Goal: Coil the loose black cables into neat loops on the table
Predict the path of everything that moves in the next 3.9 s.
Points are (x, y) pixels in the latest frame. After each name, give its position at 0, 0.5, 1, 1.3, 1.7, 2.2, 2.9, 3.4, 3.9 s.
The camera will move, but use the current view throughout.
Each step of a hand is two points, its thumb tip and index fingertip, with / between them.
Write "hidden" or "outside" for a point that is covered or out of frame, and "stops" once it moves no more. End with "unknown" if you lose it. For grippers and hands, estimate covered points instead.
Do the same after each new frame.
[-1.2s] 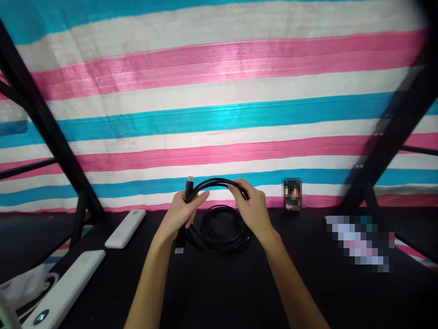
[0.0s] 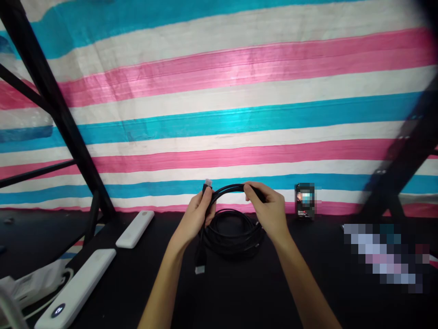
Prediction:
coiled black cable: (234, 219) (231, 220) (236, 218) (228, 215) (225, 207) (217, 194) (233, 218) (231, 228) (231, 227)
left hand: (212, 187)/(215, 206) (192, 180)/(202, 191) (234, 202)/(218, 212) (218, 194)/(205, 206) (203, 184)/(190, 202) (188, 181)/(185, 202) (218, 196)/(210, 214) (219, 223)/(217, 223) (215, 218)/(213, 218)
right hand: (245, 186)/(241, 187) (252, 187)/(249, 190) (243, 190)/(242, 191) (237, 192)/(239, 193) (246, 186)/(257, 209) (234, 190)/(235, 214) (245, 200)/(242, 200) (243, 216)/(246, 222) (245, 217)/(247, 212)

